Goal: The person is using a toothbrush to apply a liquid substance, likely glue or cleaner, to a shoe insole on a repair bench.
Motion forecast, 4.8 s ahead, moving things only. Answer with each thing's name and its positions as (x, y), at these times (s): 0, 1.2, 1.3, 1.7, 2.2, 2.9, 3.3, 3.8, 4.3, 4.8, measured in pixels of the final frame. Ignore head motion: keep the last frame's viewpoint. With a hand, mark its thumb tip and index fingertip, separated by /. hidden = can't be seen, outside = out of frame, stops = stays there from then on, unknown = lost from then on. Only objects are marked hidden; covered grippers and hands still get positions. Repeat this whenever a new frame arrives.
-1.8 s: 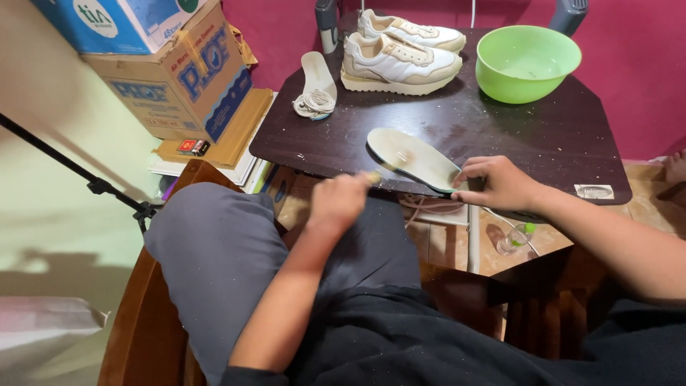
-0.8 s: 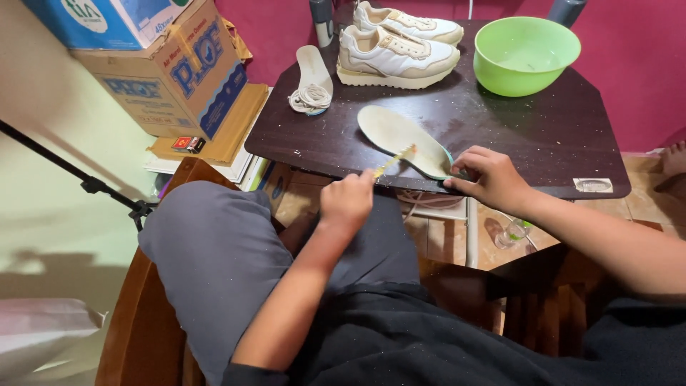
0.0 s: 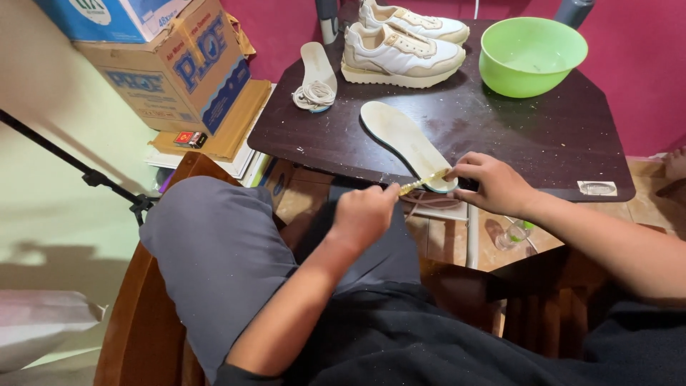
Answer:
yellow toothbrush: (421, 182) (414, 185) (397, 169) (421, 188) (422, 188) (392, 161) (397, 170) (406, 174) (390, 172) (375, 156)
left hand: (387, 195)/(388, 190) (382, 195)/(385, 194) (375, 186)/(377, 185) (387, 193)/(389, 192) (387, 190)/(389, 191) (373, 180)/(372, 184) (375, 184)/(376, 181) (378, 187)/(379, 185) (365, 182)/(364, 181) (361, 176)/(359, 179)
right hand: (456, 195)/(452, 181) (464, 192)/(464, 182) (462, 196)/(461, 182) (453, 187)/(453, 175) (452, 190)/(451, 173) (453, 192)/(451, 173) (450, 191)/(457, 177) (447, 185)/(448, 169) (456, 181)/(457, 174) (466, 187)/(474, 179)

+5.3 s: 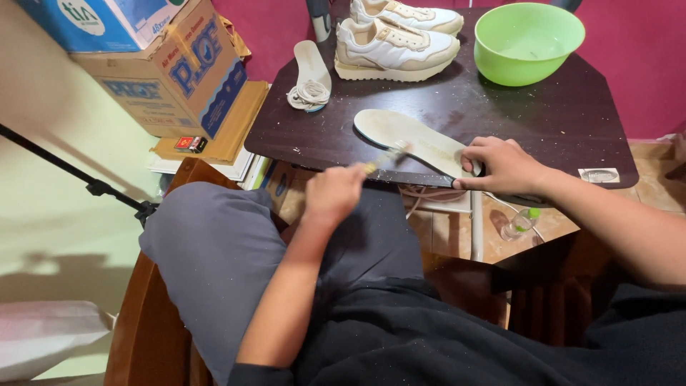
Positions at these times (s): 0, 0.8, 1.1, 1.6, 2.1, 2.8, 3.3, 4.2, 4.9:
yellow toothbrush: (383, 161) (399, 169) (394, 169) (374, 145) (405, 173) (375, 147) (394, 159) (423, 175) (361, 146)
left hand: (361, 177)/(363, 178) (371, 186)/(373, 180) (364, 187)/(372, 171) (354, 177)/(367, 161) (371, 190)/(389, 170) (351, 182)/(371, 161) (361, 191)/(381, 167) (370, 196)/(395, 176) (344, 179)/(358, 158)

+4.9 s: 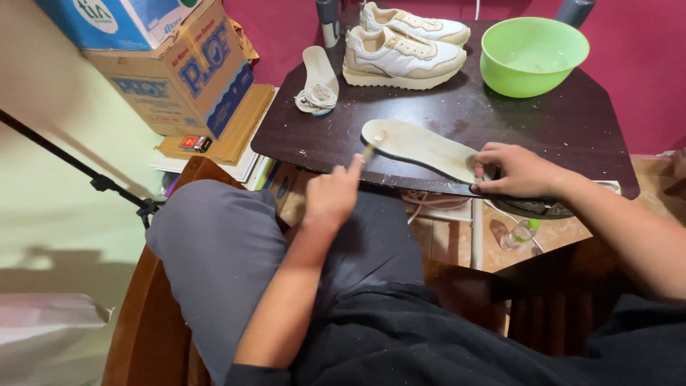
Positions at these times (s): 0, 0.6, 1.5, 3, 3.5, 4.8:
yellow toothbrush: (368, 151) (402, 171) (393, 166) (398, 172) (344, 159) (378, 174)
white insole with blue edge: (424, 149) (432, 144) (446, 155) stops
left hand: (350, 182)/(364, 163) (361, 195)/(387, 173) (357, 189)/(379, 170) (359, 193)/(383, 173) (330, 184)/(344, 166) (346, 194)/(364, 176)
right hand: (477, 191)/(481, 177) (482, 178)/(478, 151) (499, 171)/(505, 163) (497, 170)/(497, 165) stops

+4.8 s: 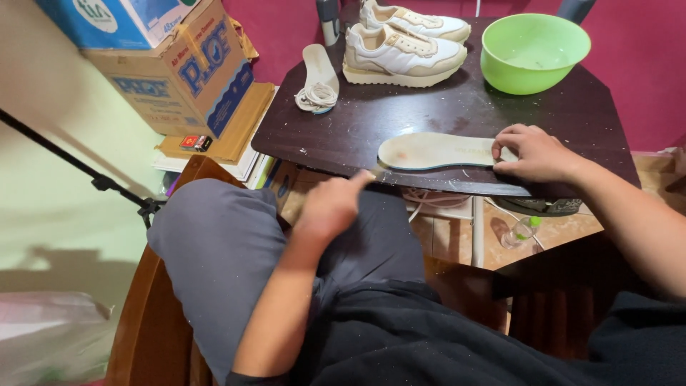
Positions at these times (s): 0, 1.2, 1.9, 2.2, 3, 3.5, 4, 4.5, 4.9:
yellow toothbrush: (378, 172) (382, 152) (407, 168) (388, 160) (377, 166) (363, 149) (407, 170) (371, 156) (388, 154)
white insole with blue edge: (443, 150) (444, 149) (443, 148) (444, 149) (443, 148) (442, 149) (452, 171) (459, 151) (456, 157)
left hand: (346, 192)/(364, 174) (361, 180)/(378, 156) (368, 189)/(387, 168) (350, 188)/(371, 164) (345, 188)/(365, 169) (340, 180)/(354, 159) (367, 195)/(389, 175) (350, 183)/(369, 166) (357, 187)/(380, 167)
right hand: (497, 169)/(497, 163) (497, 169)/(499, 163) (497, 170)/(497, 164) (497, 169)/(498, 163) (496, 169)/(497, 164) (496, 170)/(497, 164) (504, 154)/(490, 151) (464, 164)/(456, 149) (480, 163)/(457, 152)

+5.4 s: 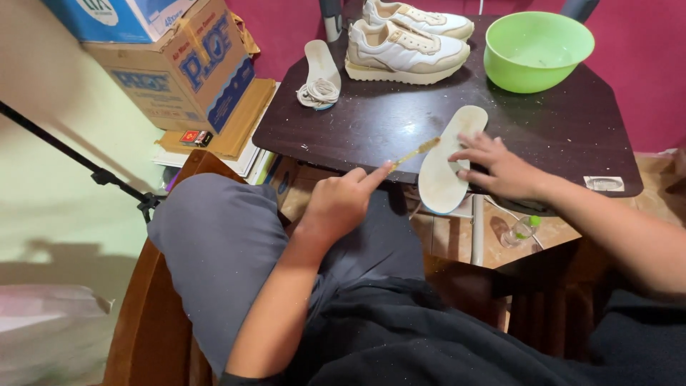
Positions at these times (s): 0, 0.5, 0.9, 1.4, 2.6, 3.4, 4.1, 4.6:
yellow toothbrush: (409, 155) (410, 167) (415, 164) (393, 157) (409, 178) (411, 175) (404, 171) (410, 161)
white insole with blue edge: (451, 159) (433, 154) (425, 143) (415, 143) (412, 144) (412, 145) (424, 137) (416, 145)
left hand: (359, 188)/(388, 164) (362, 193)/(393, 170) (367, 193)/(398, 170) (368, 189)/(390, 169) (366, 196)/(388, 180) (375, 193)/(398, 179) (368, 194)/(388, 173) (375, 194)/(395, 167)
right hand: (460, 176)/(453, 158) (448, 199)/(446, 157) (453, 184)/(446, 162) (459, 182)/(462, 172) (461, 184)/(464, 172) (461, 184)/(463, 171) (468, 182)/(467, 157) (459, 182)/(470, 172)

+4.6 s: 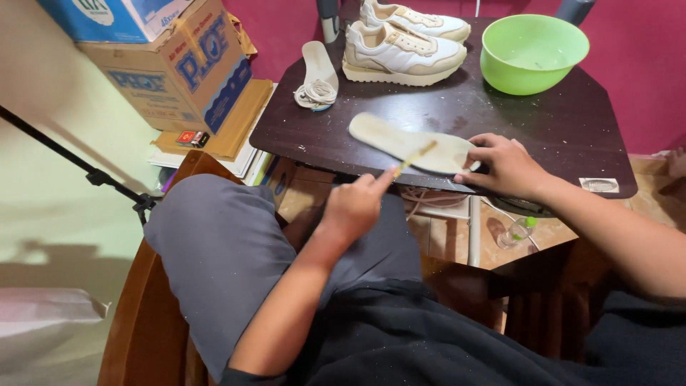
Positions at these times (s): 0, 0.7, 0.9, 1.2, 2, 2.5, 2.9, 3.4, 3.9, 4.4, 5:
yellow toothbrush: (409, 161) (356, 150) (400, 156) (358, 146) (353, 152) (387, 165) (364, 160) (349, 144) (382, 154) (349, 143) (389, 150)
white insole with blue edge: (415, 145) (431, 152) (442, 145) (434, 151) (436, 155) (436, 148) (434, 155) stops
left hand: (374, 194)/(394, 167) (343, 180)/(351, 155) (362, 189)/(379, 160) (342, 182)/(351, 157) (344, 180)/(351, 160) (354, 195)/(369, 170) (339, 185)/(348, 165) (335, 178)/(342, 155) (357, 186)/(370, 160) (343, 175)/(347, 153) (355, 185)/(370, 156)
right hand: (458, 182)/(469, 172) (465, 181)/(472, 144) (477, 171)/(478, 130) (484, 172)/(475, 160) (483, 172)/(496, 178) (472, 184)/(484, 147) (469, 180)/(471, 158) stops

